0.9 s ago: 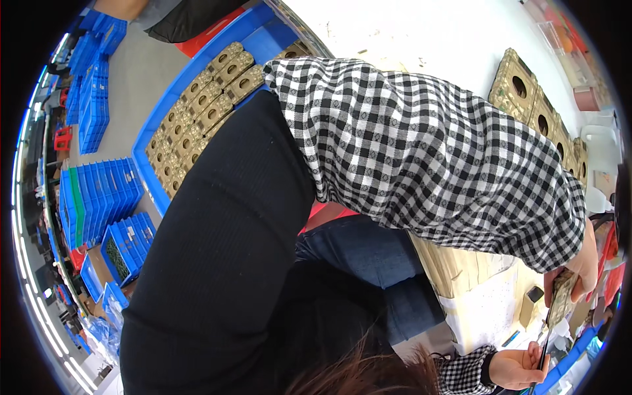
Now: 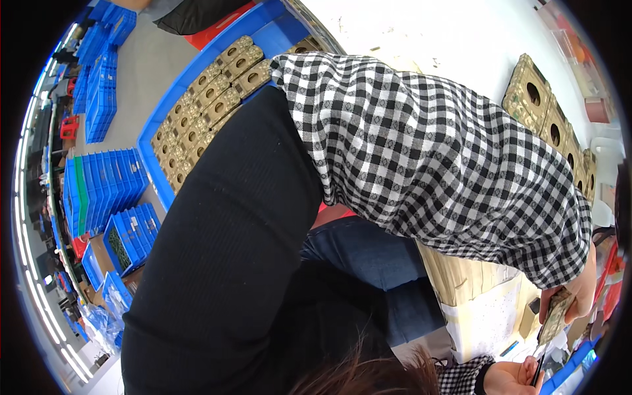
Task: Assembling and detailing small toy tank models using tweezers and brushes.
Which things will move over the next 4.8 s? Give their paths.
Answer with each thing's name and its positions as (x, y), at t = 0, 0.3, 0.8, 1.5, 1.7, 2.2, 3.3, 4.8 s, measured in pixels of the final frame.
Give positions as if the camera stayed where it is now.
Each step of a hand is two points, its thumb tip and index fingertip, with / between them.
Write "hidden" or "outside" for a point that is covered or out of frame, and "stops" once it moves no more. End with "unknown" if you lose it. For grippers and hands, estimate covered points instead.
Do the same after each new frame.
camouflage toy tank hull: (555, 316) (560, 297) (560, 324) (557, 295) (556, 292) (548, 310) (544, 317) (538, 315)
black tweezers: (538, 369) (540, 390) outside (527, 352) (527, 349) (535, 381) (537, 371) (533, 368)
left hand: (555, 328)/(556, 322) (567, 305)/(567, 296) (578, 326)/(569, 322) (570, 287)/(563, 286) (567, 286)/(561, 285) (558, 304)/(552, 303) (552, 313)/(546, 313) (545, 310)/(541, 307)
right hand: outside/(543, 373) outside (530, 390)/(531, 382) (538, 329)/(550, 330) (538, 326)/(546, 330) (539, 359)/(546, 359) (544, 353)/(547, 349) (535, 346)/(541, 347)

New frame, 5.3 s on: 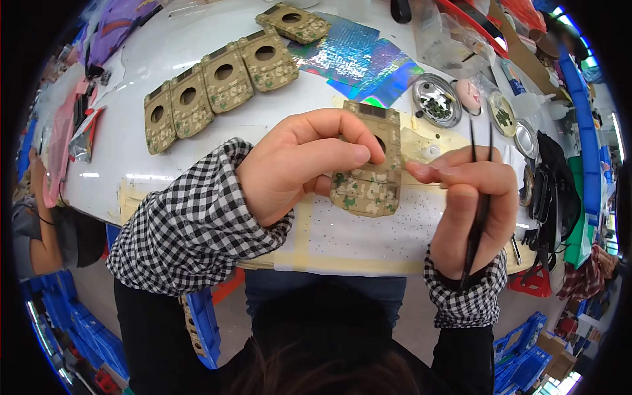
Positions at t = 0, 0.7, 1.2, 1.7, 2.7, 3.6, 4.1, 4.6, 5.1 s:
camouflage toy tank hull: (369, 164) (381, 168) (367, 152) (354, 137) (349, 128) stops
black tweezers: (480, 202) (525, 250) (510, 210) (482, 201) (434, 239) (471, 224) (462, 218) stops
left hand: (361, 154)/(373, 157) (381, 145)/(393, 151) (367, 125)/(380, 137) (348, 115)/(367, 123) (335, 99)/(359, 109) (333, 105)/(356, 116) (328, 106)/(351, 117) stops
right hand: (445, 184)/(450, 170) (547, 211)/(523, 179) (510, 157)/(498, 152) (465, 150)/(470, 135) (397, 237)/(398, 208) (440, 221)/(440, 204) (429, 213)/(426, 203) stops

